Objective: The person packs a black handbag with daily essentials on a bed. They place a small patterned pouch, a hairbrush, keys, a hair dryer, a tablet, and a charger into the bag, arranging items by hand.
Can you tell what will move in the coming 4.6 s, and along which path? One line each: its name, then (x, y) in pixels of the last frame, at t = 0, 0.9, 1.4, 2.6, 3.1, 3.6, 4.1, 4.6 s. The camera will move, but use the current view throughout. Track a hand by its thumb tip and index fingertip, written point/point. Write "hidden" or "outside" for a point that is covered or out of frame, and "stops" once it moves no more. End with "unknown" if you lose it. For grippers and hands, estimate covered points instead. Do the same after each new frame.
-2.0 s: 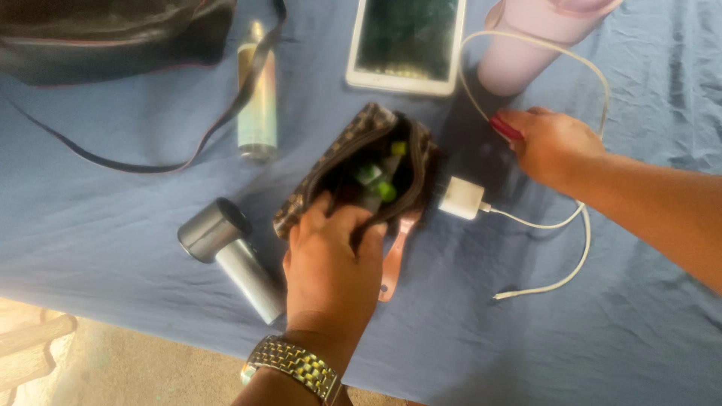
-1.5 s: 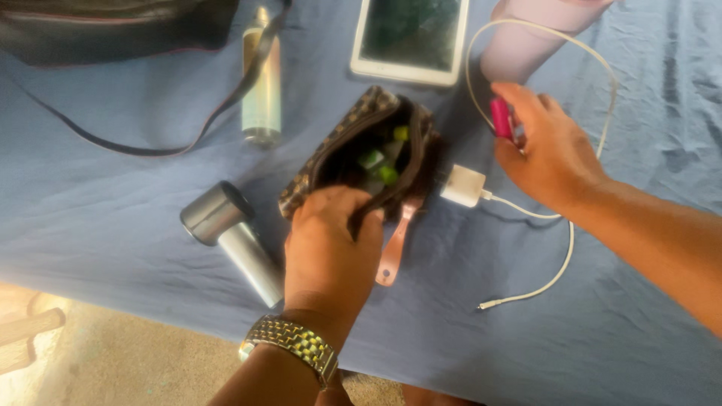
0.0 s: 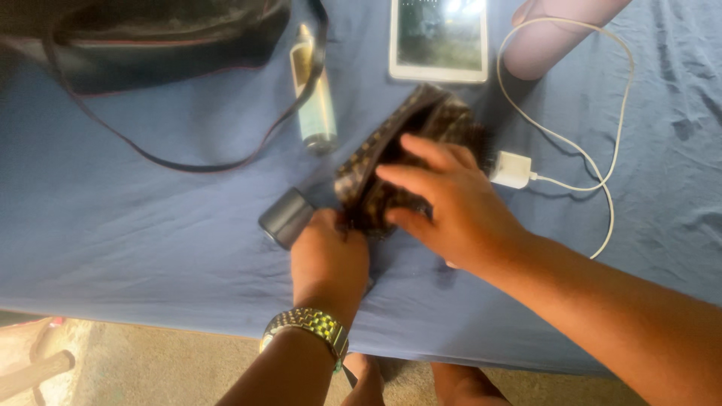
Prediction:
brown checkered zip pouch: (404, 152) (414, 147) (419, 154) (419, 180) (414, 182) (414, 190) (395, 208) (357, 203)
left hand: (354, 229)/(342, 217) (384, 248)/(337, 185) (392, 209)/(361, 198) (420, 226)/(412, 170) (398, 213)/(404, 190) (399, 221)/(400, 193) (399, 223)/(392, 211) (210, 85)/(200, 69)
right hand: (394, 218)/(383, 172) (371, 221)/(378, 213) (359, 206)/(376, 203) (447, 146)/(462, 152) (455, 141)/(460, 154) (451, 154)/(457, 145) (415, 228)/(381, 183) (395, 189)/(389, 166)

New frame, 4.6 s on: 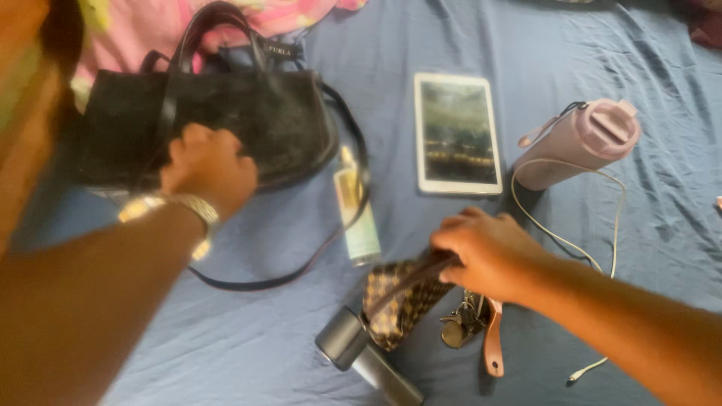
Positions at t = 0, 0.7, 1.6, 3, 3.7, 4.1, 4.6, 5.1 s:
brown checkered zip pouch: (408, 293) (268, 185) (301, 232) (390, 122) (263, 138) (226, 201) (278, 165) (254, 237)
black handbag with red lining: (209, 130) (239, 175) (267, 185) (209, 224) (225, 221) (224, 257) (226, 254) (238, 256)
left hand: (246, 168)/(232, 149) (207, 117)/(178, 84) (195, 122)/(163, 95) (227, 258)/(178, 204) (231, 263)/(246, 249) (239, 291)/(264, 263) (231, 283)/(227, 284) (225, 315)/(230, 299)
right hand: (445, 281)/(436, 258) (313, 175)/(308, 151) (334, 219)/(335, 193) (413, 116)/(404, 81) (292, 126)/(300, 105) (271, 174)/(262, 162) (308, 149)/(305, 123) (293, 229)/(290, 225)

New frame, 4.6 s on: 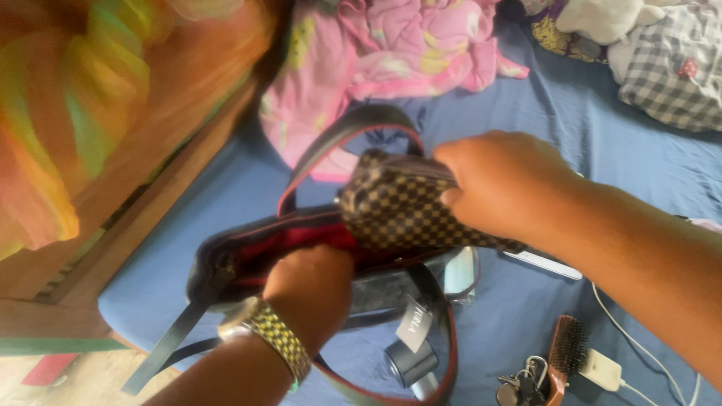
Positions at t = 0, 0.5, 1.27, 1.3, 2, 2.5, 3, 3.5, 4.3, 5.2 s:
brown checkered zip pouch: (415, 205) (376, 257) (361, 265) (362, 265) (311, 255) (337, 250) (331, 251) (341, 255) hidden hidden
black handbag with red lining: (327, 262) (337, 266) (326, 254) (327, 254) (359, 249) (345, 263) (345, 258) (345, 262) (355, 274) (363, 288)
left hand: (336, 287)/(329, 287) (329, 313)/(328, 301) (318, 239)/(316, 224) (320, 239)/(314, 228) (343, 217)/(332, 213) (366, 330)/(349, 322) (367, 323)/(350, 319) (361, 313)/(339, 304) (389, 290)/(360, 282) (449, 266)/(436, 285)
right hand: (446, 200)/(447, 178) (411, 260)/(407, 256) (421, 289)/(417, 287) (420, 289)/(417, 288) (360, 268)/(354, 266) (366, 264)/(366, 259) (375, 262)/(358, 252) (372, 267)/(361, 267) (376, 285)/(373, 289) (457, 277)/(466, 264)

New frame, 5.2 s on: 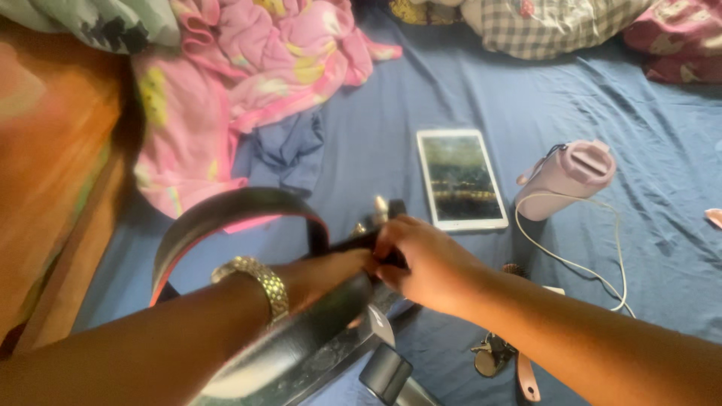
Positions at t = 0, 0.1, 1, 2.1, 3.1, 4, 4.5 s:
black handbag with red lining: (299, 321) (298, 323) (270, 315) (267, 298) (248, 332) (300, 315) (308, 325)
left hand: (378, 260)/(374, 282) (380, 261)/(382, 279) (364, 268)/(355, 249) (244, 325)/(221, 332) (274, 315)/(271, 313) (347, 340)/(290, 251) (361, 355)/(297, 251)
right hand: (383, 273)/(387, 257) (385, 275)/(381, 249) (385, 271)/(378, 252) (324, 289)/(318, 287) (326, 314)/(316, 308) (402, 355)/(382, 322) (407, 358)/(403, 318)

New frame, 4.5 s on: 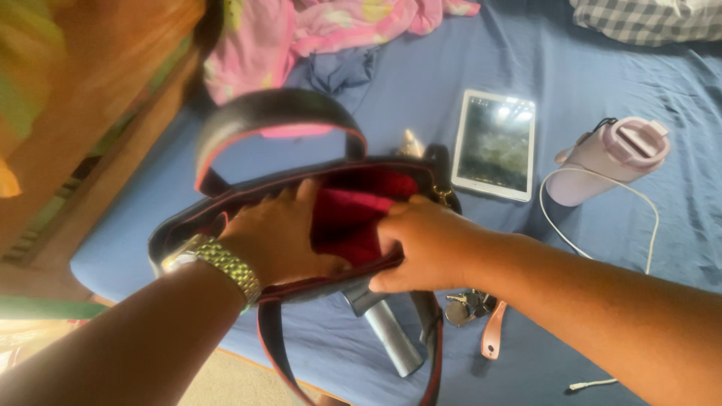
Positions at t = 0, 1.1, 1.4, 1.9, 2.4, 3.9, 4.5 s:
black handbag with red lining: (305, 231) (323, 223) (309, 221) (311, 211) (293, 212) (340, 222) (328, 222)
copper-pink hairbrush: (496, 316) (502, 297) (501, 297) (504, 295) (531, 264) (346, 217) hidden
left hand: (342, 271)/(314, 170) (356, 197)/(321, 204) (351, 196)/(323, 196) (346, 191)/(322, 200) (348, 208)/(310, 213) (335, 279)/(321, 257) (314, 272)/(312, 240)
right hand: (381, 287)/(391, 256) (499, 309)/(499, 309) (483, 305)/(490, 294) (491, 311)/(510, 296) (526, 283)/(522, 292) (386, 213)/(371, 209) (331, 246)/(334, 229)

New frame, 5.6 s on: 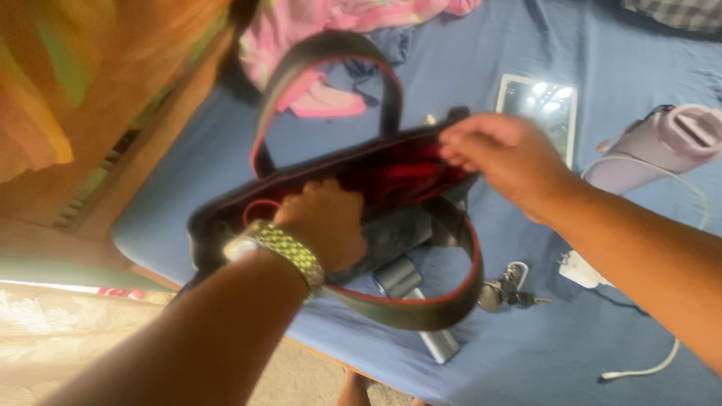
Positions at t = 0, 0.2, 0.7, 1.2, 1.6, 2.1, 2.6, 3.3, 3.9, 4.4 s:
black handbag with red lining: (338, 203) (341, 202) (350, 204) (342, 195) (346, 190) (352, 195) (335, 214) (329, 222) (366, 218) (369, 216)
bunch of keys: (505, 290) (505, 290) (505, 290) (511, 280) (513, 277) (499, 309) (512, 257) (460, 186) (425, 198) (406, 204)
left hand: (353, 237)/(346, 215) (352, 231)/(351, 207) (359, 230)/(359, 211) (349, 217)/(351, 191) (347, 215)/(351, 190) (359, 217)/(363, 201) (372, 239)/(374, 219) (385, 270)/(365, 231) (408, 281)/(384, 236) (374, 258)/(385, 233)
right hand: (458, 139)/(444, 142) (519, 178)/(508, 183) (500, 294)/(495, 293) (507, 295)/(518, 246) (516, 264)/(549, 248) (496, 288)/(495, 289) (547, 195)/(545, 229) (412, 181)/(419, 194) (394, 244)/(389, 229) (424, 210)/(407, 205)

